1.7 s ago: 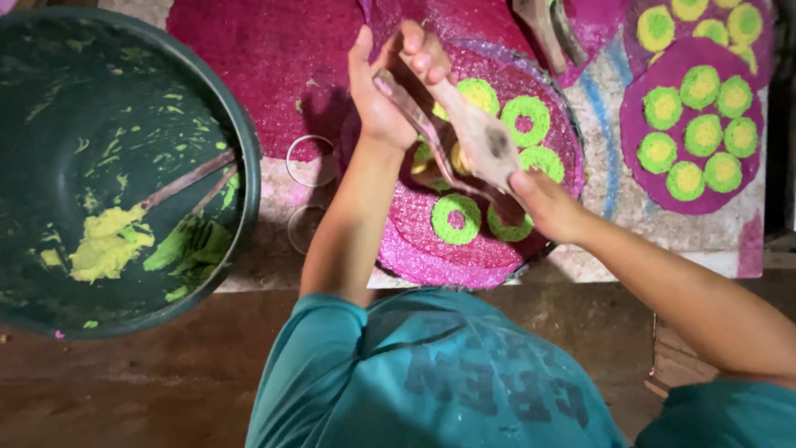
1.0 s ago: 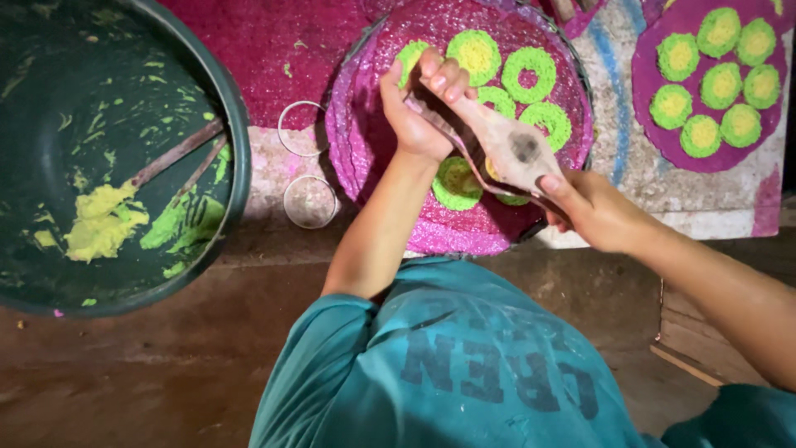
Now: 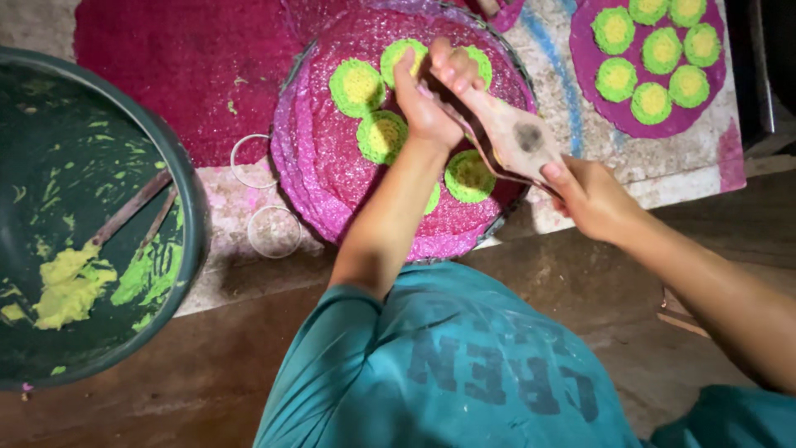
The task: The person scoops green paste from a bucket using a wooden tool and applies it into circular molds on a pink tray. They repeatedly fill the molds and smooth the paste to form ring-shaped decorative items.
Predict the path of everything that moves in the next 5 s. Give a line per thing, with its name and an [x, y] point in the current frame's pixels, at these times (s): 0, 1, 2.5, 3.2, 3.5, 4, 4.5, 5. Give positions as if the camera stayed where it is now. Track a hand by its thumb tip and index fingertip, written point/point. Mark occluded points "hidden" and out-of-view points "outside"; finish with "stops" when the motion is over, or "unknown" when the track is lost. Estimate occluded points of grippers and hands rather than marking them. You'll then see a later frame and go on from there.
wooden dough press with brass tube and yellow dough: [516, 137] [475, 105] [521, 72] [571, 31] [605, 51] outside outside outside
dark red mesh mat with green and yellow dough rounds: [417, 124] [417, 124] [417, 124] [417, 124] [417, 124] [417, 124] [417, 124] [429, 168]
left hand: [410, 44]/[436, 68] outside/[385, 18] outside [469, 94]/[493, 36] [462, 87]/[470, 33] [301, 246]/[285, 227] [321, 249]/[305, 225] [340, 217]/[326, 187]
right hand: [549, 167]/[548, 198] [505, 129]/[500, 153] [552, 98]/[554, 110] [597, 86]/[571, 109] [623, 112]/[591, 127] outside [502, 95]/[503, 74] [505, 125]/[516, 121]

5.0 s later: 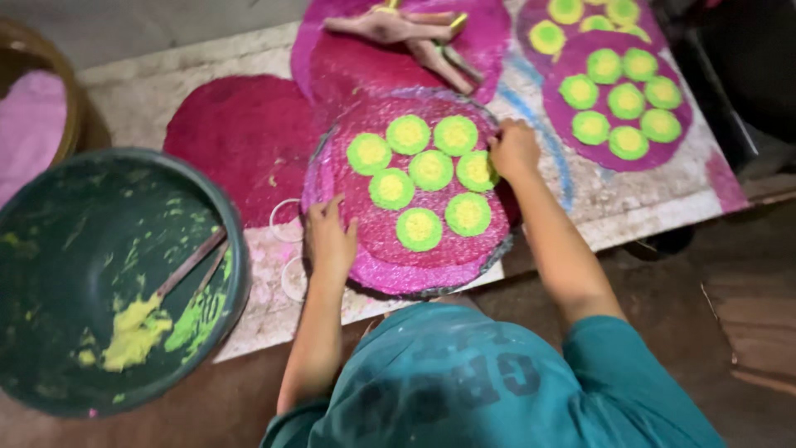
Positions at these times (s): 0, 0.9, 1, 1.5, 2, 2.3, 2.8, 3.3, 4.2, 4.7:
wooden dough press with brass tube and yellow dough: [386, 26] [386, 26] [386, 26] [386, 26] [386, 26] outside outside [423, 199] [335, 312] [430, 210]
dark red mesh mat with green and yellow dough rounds: [425, 177] [625, 131] [693, 118] [685, 123] [669, 108] stops
white plastic ring mold: [300, 277] [300, 277] [300, 277] [300, 277] [300, 277] [300, 277] [320, 229] [355, 191] [168, 339] [168, 339]
left hand: [354, 220]/[340, 195] [513, 109]/[520, 76] [571, 99]/[584, 74] [590, 95]/[597, 75] [362, 231]/[348, 217] [341, 259]/[324, 247] [327, 254]/[323, 251] [408, 222]/[397, 192] [464, 309]/[454, 286] [450, 239]/[449, 226]
right hand: [490, 139]/[499, 134] [684, 95]/[679, 95] [759, 84]/[757, 84] [777, 126]/[782, 117] [504, 39]/outside [454, 15]/outside outside [479, 214]/[472, 202] [553, 217]/[545, 199] [465, 119]/[461, 119]

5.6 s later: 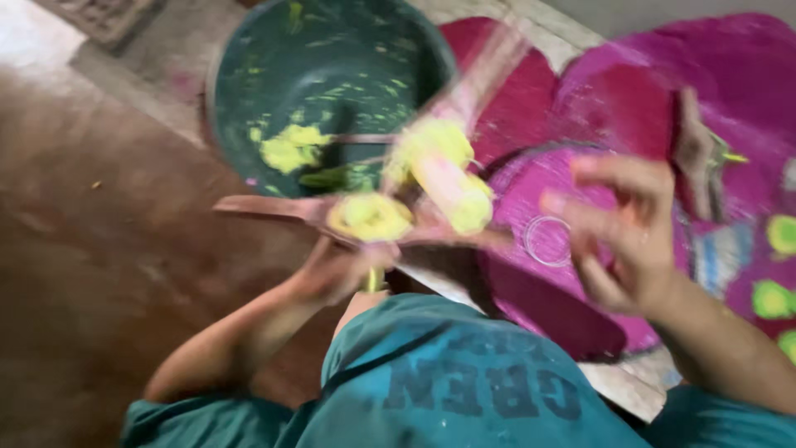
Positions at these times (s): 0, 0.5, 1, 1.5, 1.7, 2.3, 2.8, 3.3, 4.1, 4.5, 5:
wooden dough press with brass tube and yellow dough: [373, 217] [201, 104] [257, 152] [279, 151] [269, 166] [224, 105] [242, 114] [257, 132] [216, 151] [225, 146] [166, 110]
wooden spatula with yellow paste: [358, 138] [348, 139] [393, 144] [400, 126] [407, 175] [345, 129] [347, 122] [387, 117] [384, 143] [371, 154] [313, 157]
left hand: [392, 248]/[397, 222] [223, 115]/[209, 95] [262, 139]/[236, 93] [288, 158]/[270, 107] [290, 175]/[279, 134] [230, 104]/[204, 71] [227, 86]/[178, 20] [273, 146]/[247, 97] [229, 153]/[220, 118] [236, 152]/[212, 103] [188, 105]/[148, 70]
right hand: [576, 226]/[552, 202] [354, 162]/[343, 132] [379, 144]/[359, 125] [342, 152]/[345, 141] [314, 190]/[305, 170] [327, 152]/[312, 117] [302, 124]/[273, 91] [300, 137]/[300, 130] [305, 159]/[299, 145] [283, 161]/[257, 130] [279, 168]/[247, 129]

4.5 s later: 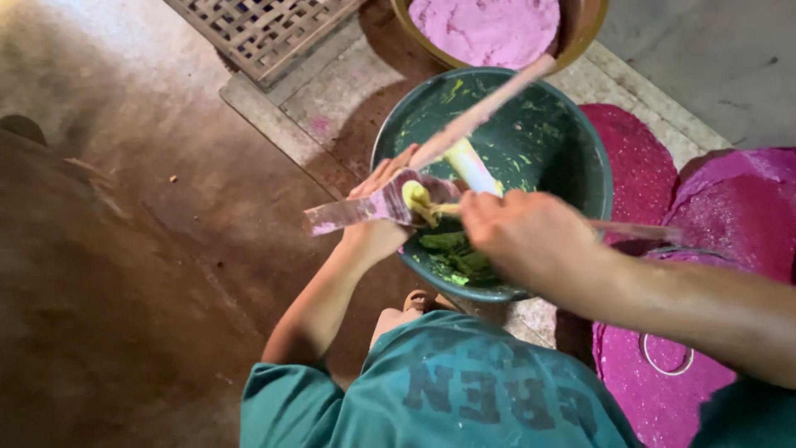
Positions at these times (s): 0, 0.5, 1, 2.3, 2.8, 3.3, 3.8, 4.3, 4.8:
wooden dough press with brass tube and yellow dough: [407, 197] [371, 161] [397, 181] [763, 367] outside outside outside outside outside
wooden spatula with yellow paste: [535, 220] [466, 213] [488, 199] [486, 214] stops
left hand: [424, 205]/[420, 162] [404, 162]/[385, 132] [407, 162]/[374, 113] [748, 394]/[759, 365] outside outside [756, 231]/[778, 243] [771, 232]/[795, 244] [765, 250]/[787, 261]
right hand: [497, 226]/[477, 195] [476, 228]/[457, 191] [495, 209]/[482, 204] outside outside outside outside outside outside

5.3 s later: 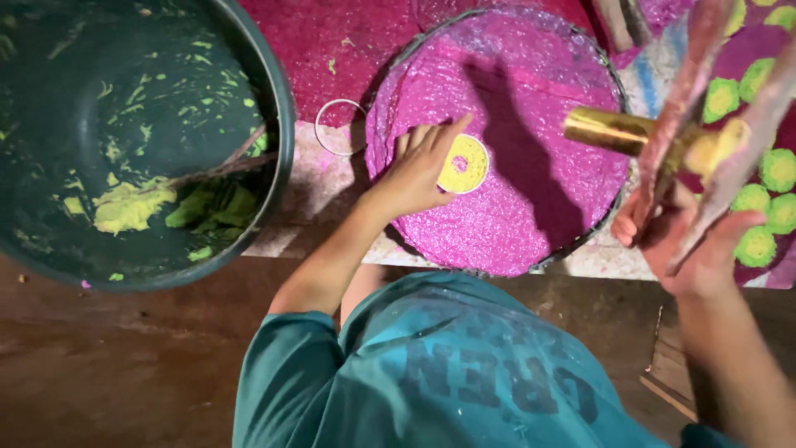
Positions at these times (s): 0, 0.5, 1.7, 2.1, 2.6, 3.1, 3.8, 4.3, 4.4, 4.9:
wooden dough press with brass tube and yellow dough: [709, 147] [700, 185] [459, 147] [479, 138] [468, 145] [474, 122] [593, 155] [650, 181] [655, 180] outside
round tray covered with pink mesh: [498, 141] [493, 147] [501, 160] stops
white plastic ring mold: [460, 164] [432, 181] [432, 181] [432, 181] [432, 181] [432, 181] [428, 167] [459, 109] [483, 113] [483, 113]
left hand: [455, 199]/[466, 112] [386, 115]/[369, 71] [313, 62]/[358, 86] [357, 55]/[388, 80] [348, 61]/[379, 88] [389, 76]/[434, 104] [437, 199]/[419, 125] [475, 163]/[463, 70] [529, 181]/[544, 62] [575, 439]/[559, 432]
right hand: [767, 226]/[638, 200] [731, 252]/[626, 239] [496, 160]/[504, 201] [510, 152]/[520, 162] [501, 156]/[515, 186] [505, 143]/[509, 149] [613, 205]/[564, 212] [648, 242]/[599, 231] [653, 243]/[608, 235] outside/[635, 387]

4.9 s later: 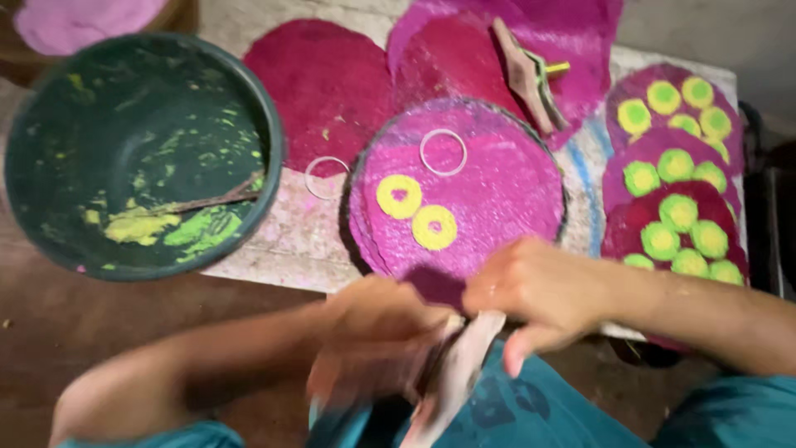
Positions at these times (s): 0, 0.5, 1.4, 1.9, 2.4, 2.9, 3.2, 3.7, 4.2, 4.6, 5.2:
wooden dough press with brass tube and yellow dough: [442, 367] [95, 328] outside outside outside outside outside [53, 230] outside outside outside
wooden spatula with yellow paste: [209, 202] [209, 202] [227, 216] [197, 212] [198, 193] [154, 217] [82, 168] [66, 185] [73, 187] [49, 233] [130, 183]
left hand: [450, 355]/[444, 357] [237, 388]/[258, 348] [17, 217]/[13, 211] [31, 223]/[27, 215] [13, 217]/[1, 208] outside outside [74, 228]/[60, 194] [12, 218]/[1, 194] outside outside
right hand: [505, 377]/[502, 311] [361, 222]/[354, 210] [192, 235]/[163, 229] [175, 230]/[178, 226] [191, 203]/[195, 200] [158, 219]/[161, 225] [87, 171]/[92, 176] [25, 226]/[20, 218] [41, 216]/[44, 204] [66, 243]/[20, 213] [137, 190]/[132, 179]

